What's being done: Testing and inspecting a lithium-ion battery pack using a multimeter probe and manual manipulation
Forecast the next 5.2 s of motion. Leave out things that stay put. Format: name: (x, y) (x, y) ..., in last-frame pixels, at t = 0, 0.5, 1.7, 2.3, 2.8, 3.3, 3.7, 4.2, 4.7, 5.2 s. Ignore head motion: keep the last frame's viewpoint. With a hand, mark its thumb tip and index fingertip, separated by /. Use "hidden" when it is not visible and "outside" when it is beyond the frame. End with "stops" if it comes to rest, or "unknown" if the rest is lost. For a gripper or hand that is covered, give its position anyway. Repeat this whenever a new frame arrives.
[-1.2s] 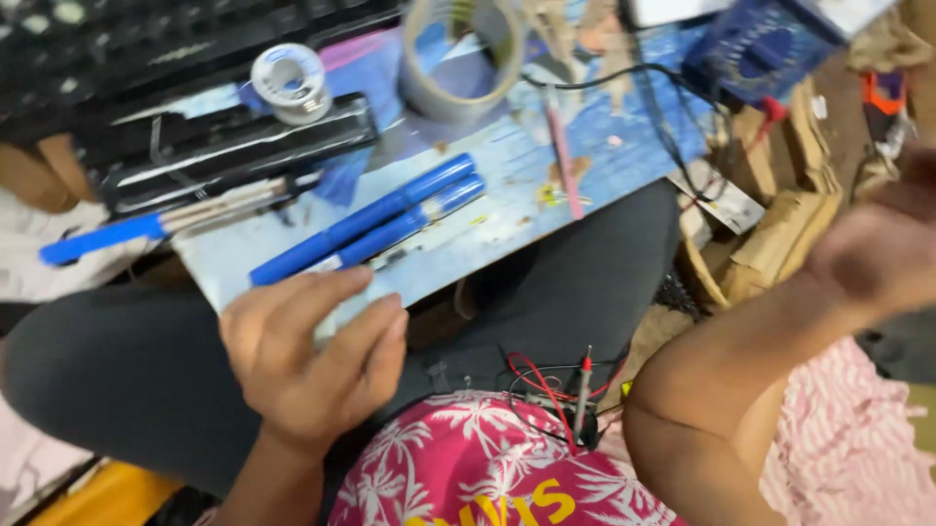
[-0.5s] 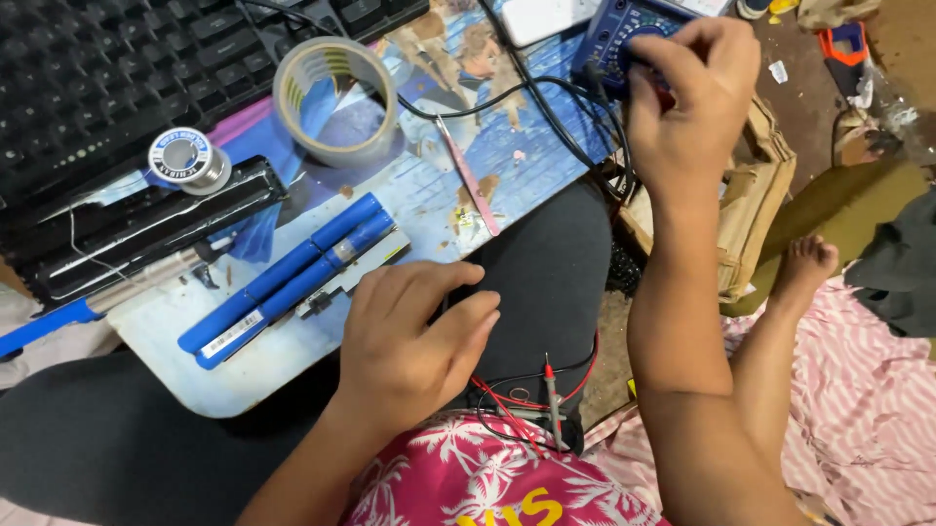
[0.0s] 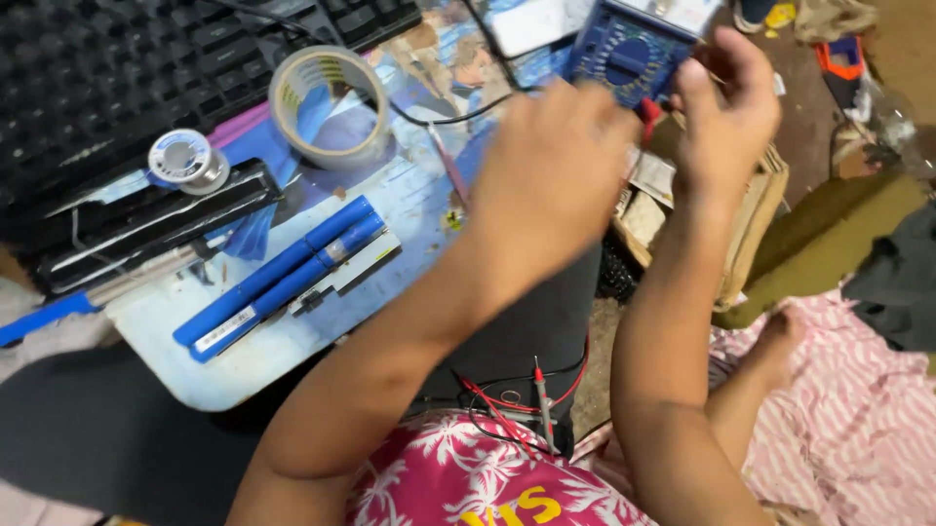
blue digital multimeter: (639, 47) (614, 72) stops
gray test probe with red lead: (543, 400) (543, 400) (543, 400) (543, 400) (543, 400) (543, 400) (543, 400) (543, 400) (543, 400) (569, 380)
gray test probe with black lead: hidden hidden hidden hidden hidden hidden hidden hidden (495, 423) (415, 441)
left hand: (626, 149)/(618, 141) (371, 357)/(351, 401) (264, 303)/(240, 312) (219, 302)/(243, 307) (219, 306)/(243, 311) (235, 301)/(241, 308) (236, 304)/(237, 303) (263, 415)/(287, 401) (466, 438)/(470, 428) (534, 416)/(530, 418)
right hand: (691, 70)/(719, 34) (520, 239)/(533, 244) (348, 273)/(361, 260) (349, 275)/(361, 259) (349, 276)/(361, 258) (352, 275)/(364, 259) (363, 272)/(375, 255) (510, 250)/(515, 244) (697, 399)/(676, 381) (580, 397)/(561, 391)

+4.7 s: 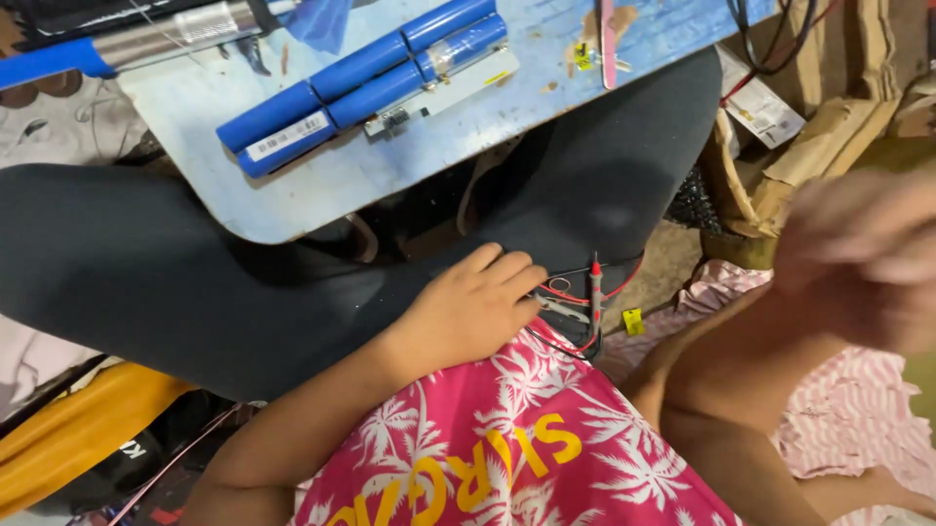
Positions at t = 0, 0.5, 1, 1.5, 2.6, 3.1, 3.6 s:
gray test probe with red lead: (595, 297) (623, 282) (589, 225) (504, 78) (460, 93) stops
gray test probe with black lead: (559, 307) (496, 306) (381, 304) (315, 181) (304, 199) (290, 190) (282, 184)
left hand: (525, 317)/(528, 309) (584, 310)/(576, 312) (417, 274)/(429, 291) (353, 151)/(327, 135) (329, 157)/(342, 172) (313, 142)/(336, 162) (305, 144)/(324, 154)
right hand: (874, 293)/(834, 274) (633, 299)/(616, 289) (886, 264)/(806, 187) (450, 98)/(444, 83) (401, 103)/(397, 107) (402, 100)/(399, 104) (402, 101)/(403, 102)

